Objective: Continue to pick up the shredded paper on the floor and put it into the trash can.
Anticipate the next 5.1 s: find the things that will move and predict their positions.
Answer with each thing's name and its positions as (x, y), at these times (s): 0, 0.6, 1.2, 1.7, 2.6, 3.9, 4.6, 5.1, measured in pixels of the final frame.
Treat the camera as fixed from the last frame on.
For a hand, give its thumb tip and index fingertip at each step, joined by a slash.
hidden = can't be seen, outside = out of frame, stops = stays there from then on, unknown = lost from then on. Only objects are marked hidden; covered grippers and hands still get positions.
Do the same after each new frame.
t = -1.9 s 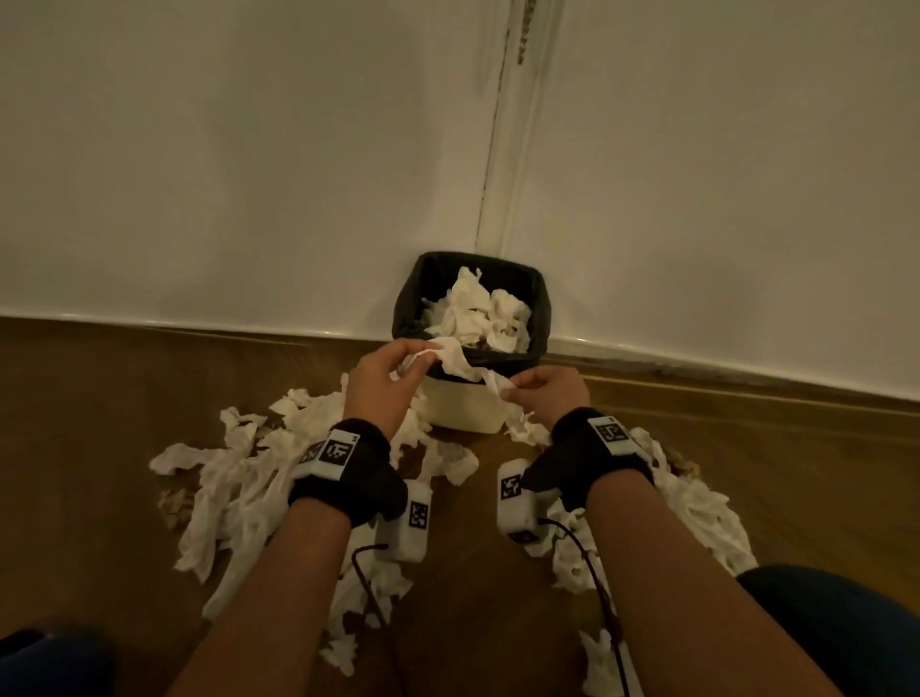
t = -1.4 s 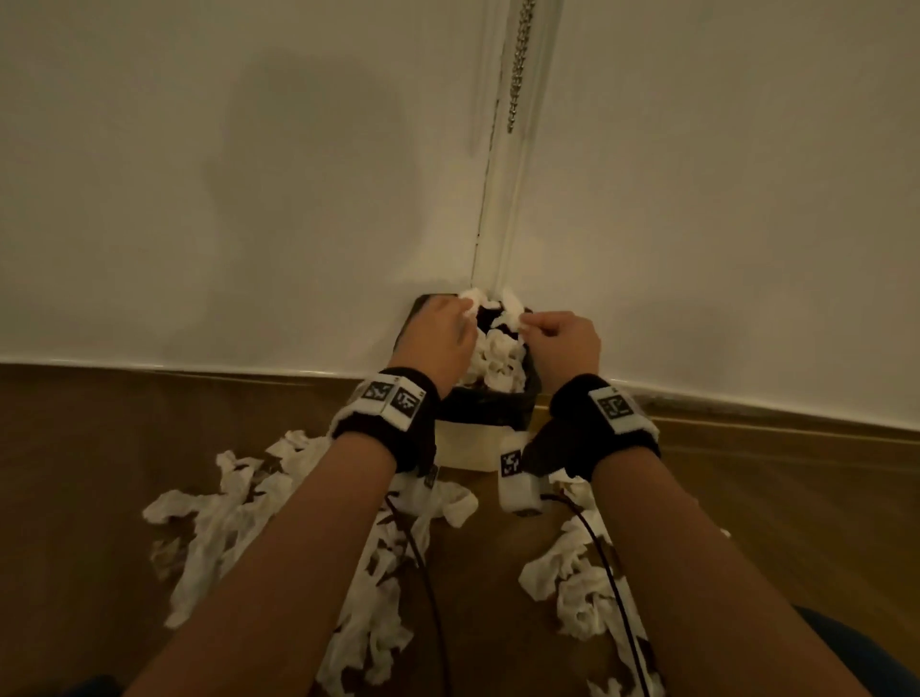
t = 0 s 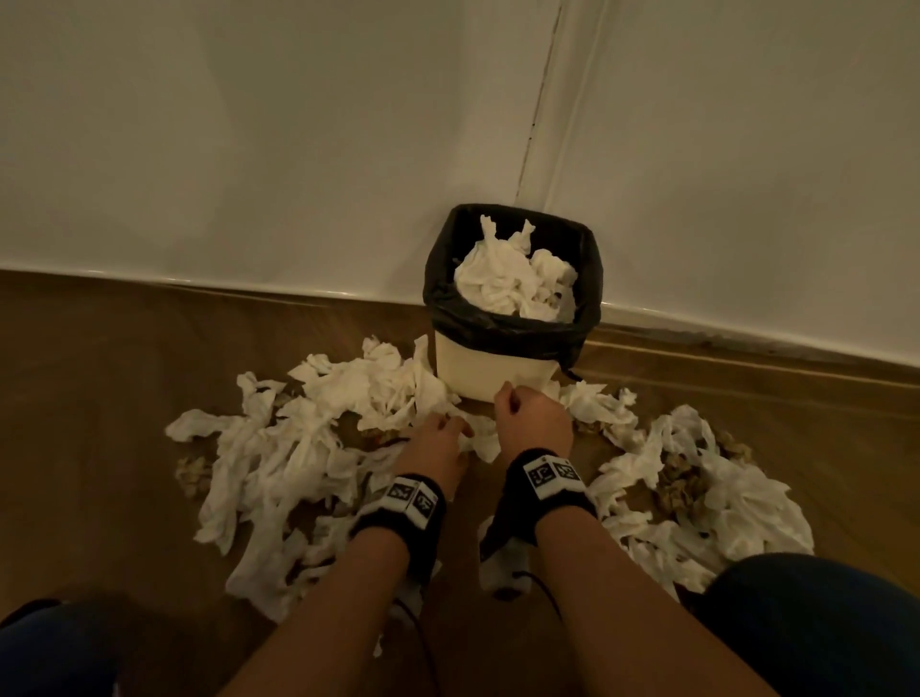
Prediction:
white paper scrap: (482, 435) (463, 435) (473, 402) (605, 248) (529, 282) hidden hidden hidden
long white paper strip: hidden hidden hidden hidden hidden (417, 480) (394, 467) (366, 445)
left hand: (464, 446)/(466, 428) (450, 433)/(462, 415) (451, 370)/(456, 350) (545, 228)/(537, 224) (520, 314)/(507, 317) (431, 499)/(420, 459) (388, 439)/(388, 432) (341, 409)/(339, 400)
right hand: (503, 380)/(507, 415) (466, 439)/(460, 412) (502, 398)/(501, 397) (635, 249)/(633, 248) (524, 303)/(527, 318) (446, 412)/(453, 429) (445, 451)/(448, 454) (413, 487)/(407, 469)

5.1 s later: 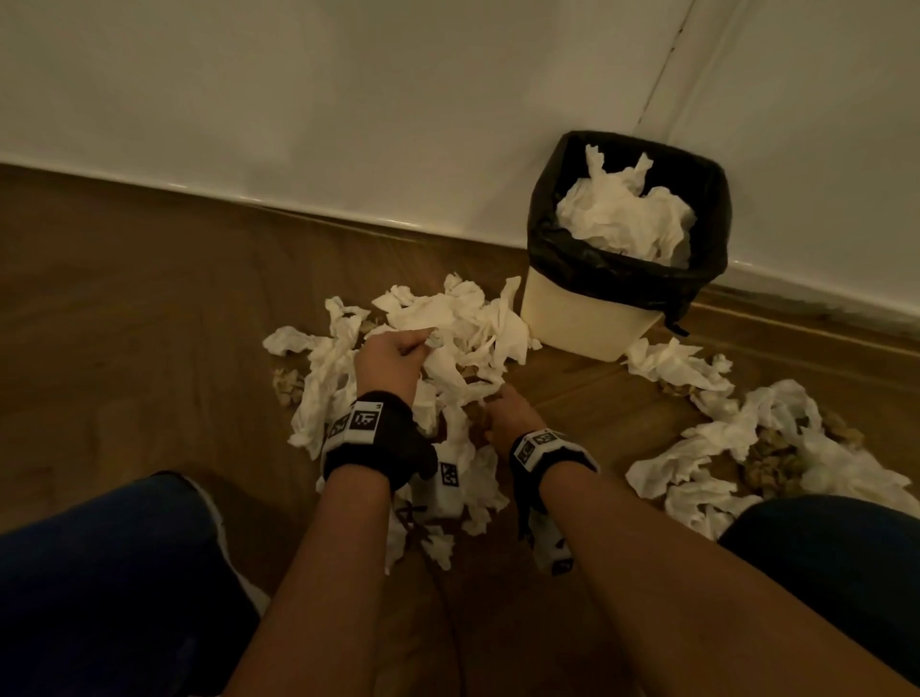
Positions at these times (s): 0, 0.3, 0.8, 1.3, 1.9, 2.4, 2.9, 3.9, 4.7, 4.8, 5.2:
long white paper strip: (448, 377) (447, 358) (536, 226) (700, 165) (653, 197) hidden hidden hidden hidden hidden hidden
small crumpled white paper: hidden hidden hidden hidden hidden hidden hidden (385, 514) (390, 522) (391, 530) (401, 465)
bunch of white shredded paper: hidden hidden hidden hidden hidden hidden (484, 618) (434, 480) (416, 484) (414, 490) (476, 512)
left hand: (429, 338)/(425, 330) (430, 316)/(429, 304) (535, 147)/(557, 114) (708, 88)/(746, 51) (646, 249)/(679, 201) (561, 190)/(579, 138) (358, 388)/(376, 341) (360, 510)/(369, 492) (387, 550)/(374, 505) (376, 534)/(368, 513) (383, 470)/(393, 466)
right hand: (486, 425)/(479, 408) (518, 383)/(514, 369) (644, 216)/(631, 203) (761, 190)/(735, 179) (681, 232)/(680, 199) (708, 146)/(670, 158) (626, 305)/(592, 327) (422, 537)/(417, 507) (430, 506)/(430, 498) (431, 501)/(432, 486) (497, 433)/(485, 413)

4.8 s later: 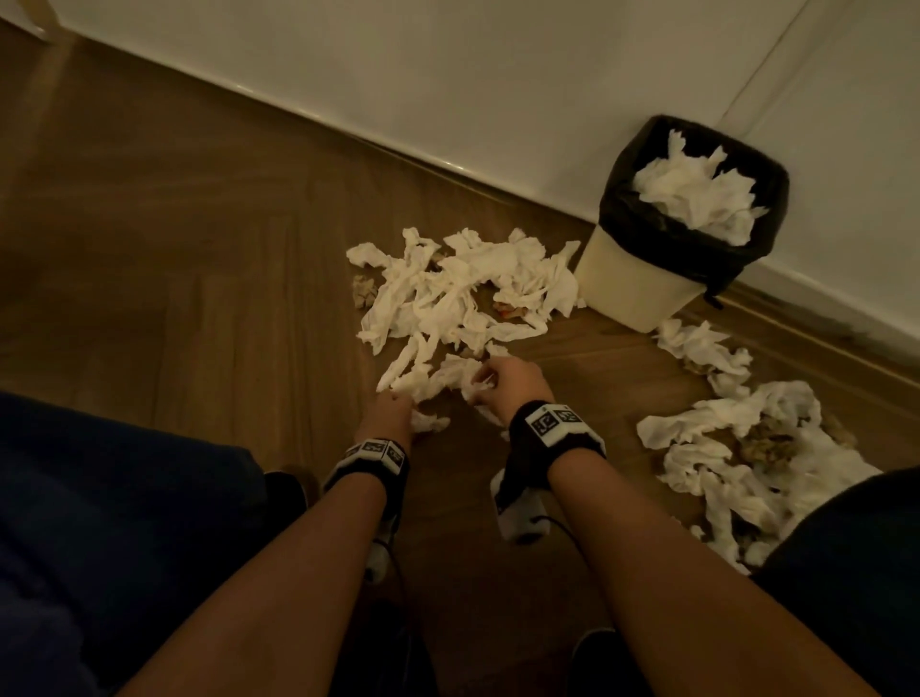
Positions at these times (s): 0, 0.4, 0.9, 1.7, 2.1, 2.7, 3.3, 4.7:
small crumpled white paper: (427, 421) (459, 353) (625, 135) (695, 159) hidden hidden hidden hidden
bunch of white shredded paper: (463, 378) (525, 379) outside (765, 176) hidden hidden hidden hidden
left hand: (416, 419)/(410, 405) (445, 352)/(451, 355) (592, 152)/(594, 140) (692, 167)/(697, 148) (669, 196)/(657, 196) (666, 211)/(641, 225) (553, 234)/(562, 226) (500, 300)/(505, 293)
right hand: (471, 396)/(473, 385) (544, 339)/(537, 323) (881, 149)/(850, 126) (772, 181)/(752, 178) unknown

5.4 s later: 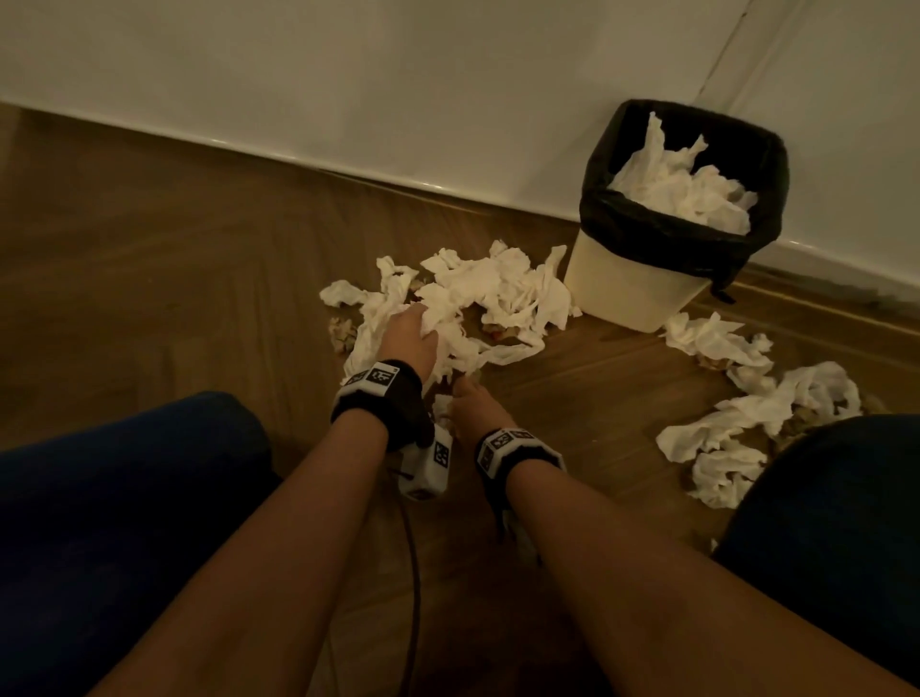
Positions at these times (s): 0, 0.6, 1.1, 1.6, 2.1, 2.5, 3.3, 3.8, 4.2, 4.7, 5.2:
crumpled white paper strip: (443, 328) (478, 284) (622, 174) (684, 177) (674, 181) hidden hidden hidden hidden hidden hidden
torn white paper piece: (444, 407) (515, 357) (728, 169) (734, 201) (712, 180) hidden hidden hidden hidden hidden hidden
white paper wad: hidden hidden hidden hidden hidden hidden (411, 398) (411, 398) (390, 404) (425, 336) (633, 132)
brown paper scrap: hidden hidden hidden hidden hidden hidden hidden hidden hidden (480, 323) (636, 159)
left hand: (429, 331)/(426, 309) (494, 282)/(470, 270) (607, 172)/(624, 182) (655, 166)/(660, 140) (660, 195)/(652, 182) (671, 185)/(658, 198) (401, 366)/(405, 360) (418, 423)/(400, 406) (410, 409)/(395, 384) (415, 330)/(411, 320) (576, 175)/(573, 173)
right hand: (457, 415)/(453, 400) (532, 367)/(531, 348) (752, 162)/(739, 151) (770, 211)/(753, 201) (689, 205)/(695, 199) (676, 207)/(688, 200) (455, 354)/(447, 343) (462, 372)/(469, 353) (471, 396)/(471, 382) (495, 325)/(492, 327) (639, 155)/(643, 159)

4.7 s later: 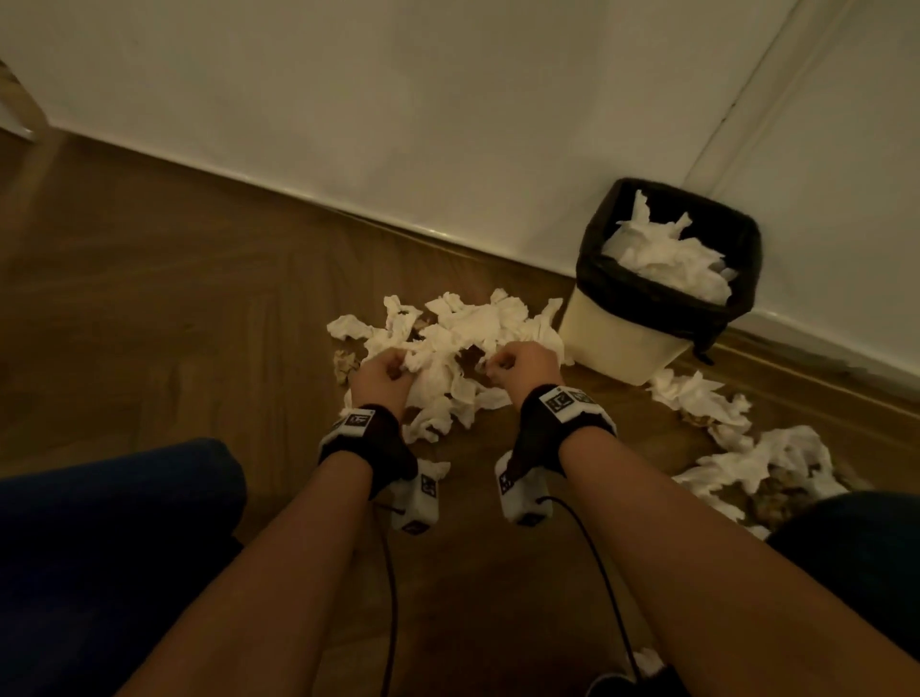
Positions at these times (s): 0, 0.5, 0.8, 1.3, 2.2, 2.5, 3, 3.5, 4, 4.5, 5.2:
white paper wad: (428, 374) (615, 220) (706, 222) (705, 240) hidden hidden hidden hidden hidden hidden hidden
brown paper scrap: (476, 364) (622, 232) (736, 232) hidden hidden hidden hidden hidden hidden hidden hidden
white shredded paper clump: hidden hidden hidden hidden hidden hidden hidden (437, 417) (437, 410) (459, 390) (809, 105)
left hand: (415, 366)/(412, 356) (570, 240)/(568, 240) (648, 236)/(648, 226) (667, 278)/(646, 291) (517, 324)/(523, 314) (503, 326)/(509, 309) (489, 357)/(492, 343) (449, 474)/(446, 450) (434, 446)/(430, 432) (421, 400)/(430, 384) (669, 81)/(688, 79)
right hand: (490, 366)/(487, 368) (625, 228)/(628, 232) (743, 236)/(739, 239) (685, 280)/(683, 316) (619, 256)/(631, 237) (634, 248)/(644, 238) (555, 244)/(562, 229) (458, 359)/(451, 351) (461, 424)/(461, 404) (490, 378)/(492, 355) (828, 150)/(824, 121)

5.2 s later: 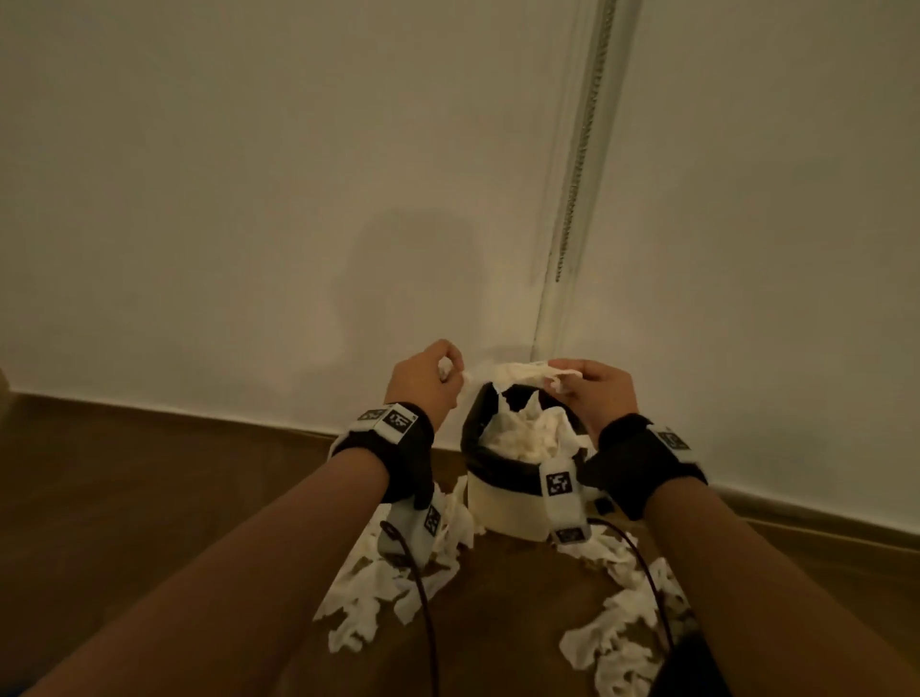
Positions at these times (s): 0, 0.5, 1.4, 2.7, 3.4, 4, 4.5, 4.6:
white shredded paper clump: (520, 377) (530, 408) (502, 428) hidden hidden hidden hidden hidden
small white paper shred: hidden hidden hidden (319, 553) (317, 554) (349, 463) (471, 388) (493, 387)
crumpled white paper shred: hidden hidden hidden (345, 575) (348, 564) (392, 443) (505, 367) (531, 376)
left hand: (455, 368)/(461, 369) (496, 395)/(502, 381) (473, 411)/(475, 383) (309, 571)/(307, 561) (301, 577)/(307, 570) (349, 450)/(344, 449) (475, 381)/(465, 376) (494, 377)/(486, 375)
right hand: (554, 384)/(546, 371) (560, 419)/(546, 397) (522, 417)/(524, 377) (358, 584)/(356, 562) (365, 559)/(363, 564) (402, 446)/(400, 443) (523, 375)/(521, 367) (544, 376)/(545, 371)

